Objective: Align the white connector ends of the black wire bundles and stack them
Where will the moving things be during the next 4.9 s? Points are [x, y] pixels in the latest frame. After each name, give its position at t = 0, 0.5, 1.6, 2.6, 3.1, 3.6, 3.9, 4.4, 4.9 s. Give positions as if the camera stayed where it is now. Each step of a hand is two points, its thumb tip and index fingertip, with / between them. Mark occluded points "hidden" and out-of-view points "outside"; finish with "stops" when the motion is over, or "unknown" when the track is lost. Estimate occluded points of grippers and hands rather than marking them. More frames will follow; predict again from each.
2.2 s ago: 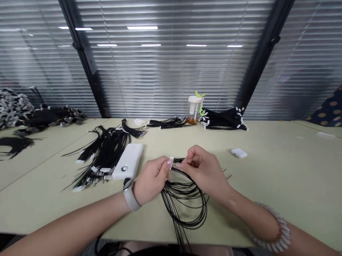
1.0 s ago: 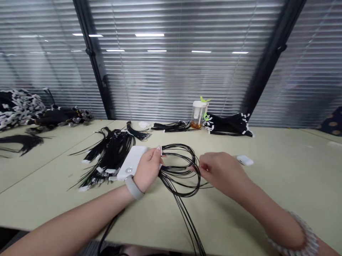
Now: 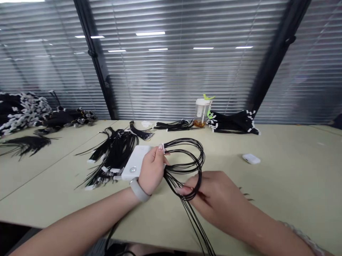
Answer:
looped black wire bundle with white connectors: [183, 169] [190, 172] [187, 171] [190, 185] [191, 187] stops
left hand: [162, 145]/[167, 162] [166, 151]/[171, 163] [166, 147]/[170, 162] [172, 152]/[174, 170] [172, 154]/[175, 172] [172, 154]/[174, 173] [173, 154]/[175, 173] [175, 156]/[176, 176] [177, 155]/[176, 175]
right hand: [186, 186]/[191, 198] [184, 184]/[197, 195] [229, 142]/[224, 137] [195, 161]/[196, 167] [196, 162]/[194, 167] [196, 165]/[192, 167] [197, 164]/[194, 167] [192, 166]/[191, 170] [189, 170]/[192, 166]

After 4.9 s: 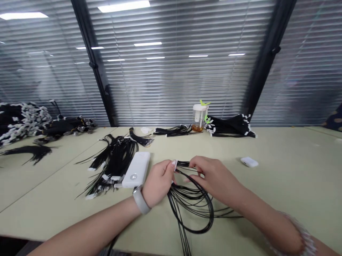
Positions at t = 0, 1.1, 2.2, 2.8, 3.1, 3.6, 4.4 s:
looped black wire bundle with white connectors: [190, 194] [190, 180] [188, 177] [190, 187] [191, 191] [193, 196] [193, 202]
left hand: [176, 161]/[176, 180] [171, 159]/[173, 174] [167, 153]/[171, 168] [170, 157]/[173, 173] [172, 160]/[173, 175] [175, 164]/[176, 182] [178, 167]/[179, 184]
right hand: [188, 176]/[192, 171] [181, 193]/[186, 205] [181, 193]/[190, 202] [236, 135]/[228, 128] [196, 163]/[194, 163] [190, 171]/[192, 181] [190, 177]/[192, 183]

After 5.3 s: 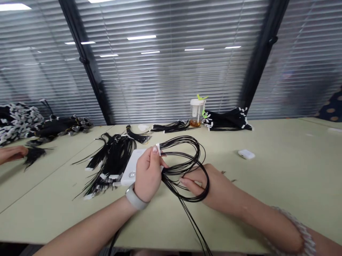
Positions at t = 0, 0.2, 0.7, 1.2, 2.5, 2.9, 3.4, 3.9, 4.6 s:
looped black wire bundle with white connectors: [183, 169] [181, 163] [185, 169] [187, 171] [191, 190] [195, 192] [196, 195] [195, 200] [186, 177]
left hand: [156, 148]/[163, 165] [154, 147]/[162, 161] [158, 147]/[165, 161] [161, 149]/[167, 164] [171, 156]/[174, 177] [174, 158]/[177, 180] [175, 160]/[177, 179] [178, 165]/[178, 184] [162, 150]/[167, 169]
right hand: [184, 182]/[200, 191] [182, 174]/[181, 182] [181, 188]/[182, 200] [179, 185]/[187, 194] [188, 166]/[188, 172] [192, 175]/[187, 174] [191, 179]/[186, 177] [192, 177]/[185, 178] [186, 186]/[207, 198]

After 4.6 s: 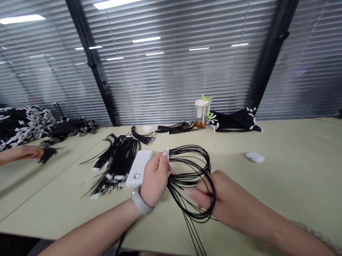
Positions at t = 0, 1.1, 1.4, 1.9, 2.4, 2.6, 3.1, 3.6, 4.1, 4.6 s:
looped black wire bundle with white connectors: [190, 180] [192, 187] [195, 194] [195, 197] [196, 198] [194, 190] [184, 170] [188, 172] [182, 166] [188, 181]
left hand: [166, 152]/[171, 171] [171, 156]/[176, 170] [174, 160]/[177, 174] [176, 162]/[178, 177] [179, 165]/[180, 180] [174, 158]/[177, 173] [160, 148]/[167, 165] [162, 151]/[170, 167] [159, 146]/[165, 161] [168, 153]/[172, 169]
right hand: [191, 189]/[213, 203] [201, 159]/[201, 162] [191, 169]/[194, 179] [193, 173]/[194, 182] [190, 170]/[191, 179] [196, 168]/[199, 170] [197, 184]/[206, 197] [186, 187]/[193, 197] [221, 161]/[223, 162] [203, 158]/[196, 148]

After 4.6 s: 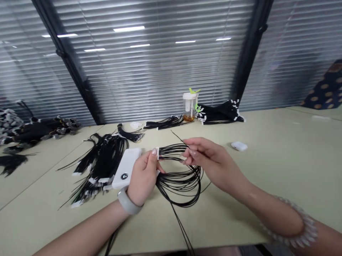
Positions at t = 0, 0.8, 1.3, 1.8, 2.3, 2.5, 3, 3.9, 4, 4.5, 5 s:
looped black wire bundle with white connectors: [178, 176] [186, 189] [183, 189] [186, 195] [177, 175] [179, 175] [183, 175] [184, 176] [184, 176] [185, 176] [178, 173]
left hand: [157, 150]/[163, 165] [163, 155]/[167, 172] [165, 156]/[167, 173] [168, 159]/[170, 175] [155, 147]/[161, 165] [157, 149]/[162, 168] [161, 152]/[166, 170] [162, 152]/[166, 170] [162, 153]/[165, 170] [165, 155]/[167, 170] [157, 149]/[162, 163]
right hand: [193, 152]/[186, 142] [185, 162]/[187, 169] [187, 163]/[188, 170] [181, 169]/[181, 174] [183, 176]/[205, 183] [178, 188]/[192, 196] [174, 188]/[180, 196] [171, 189]/[180, 197] [171, 189]/[180, 197] [173, 189]/[177, 197] [211, 147]/[209, 152]

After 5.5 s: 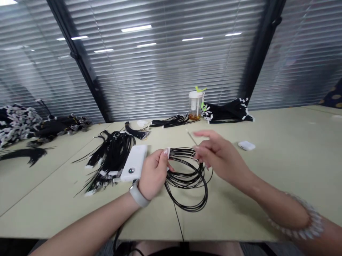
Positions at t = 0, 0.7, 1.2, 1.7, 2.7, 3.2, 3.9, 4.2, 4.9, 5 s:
looped black wire bundle with white connectors: [186, 178] [187, 183] [187, 187] [178, 166] [186, 180] [187, 189] [189, 191] [175, 161] [178, 160] [179, 165]
left hand: [168, 150]/[171, 165] [170, 153]/[173, 170] [172, 155]/[175, 170] [155, 142]/[163, 158] [165, 148]/[171, 166] [170, 154]/[174, 170] [172, 153]/[175, 173] [153, 139]/[160, 154] [152, 141]/[162, 155] [154, 142]/[163, 157]
right hand: [197, 147]/[191, 137] [187, 160]/[190, 169] [188, 164]/[186, 169] [197, 144]/[201, 153] [193, 155]/[192, 159] [189, 165]/[186, 169] [190, 165]/[188, 170] [199, 157]/[201, 155] [215, 147]/[219, 153] [213, 134]/[206, 130]

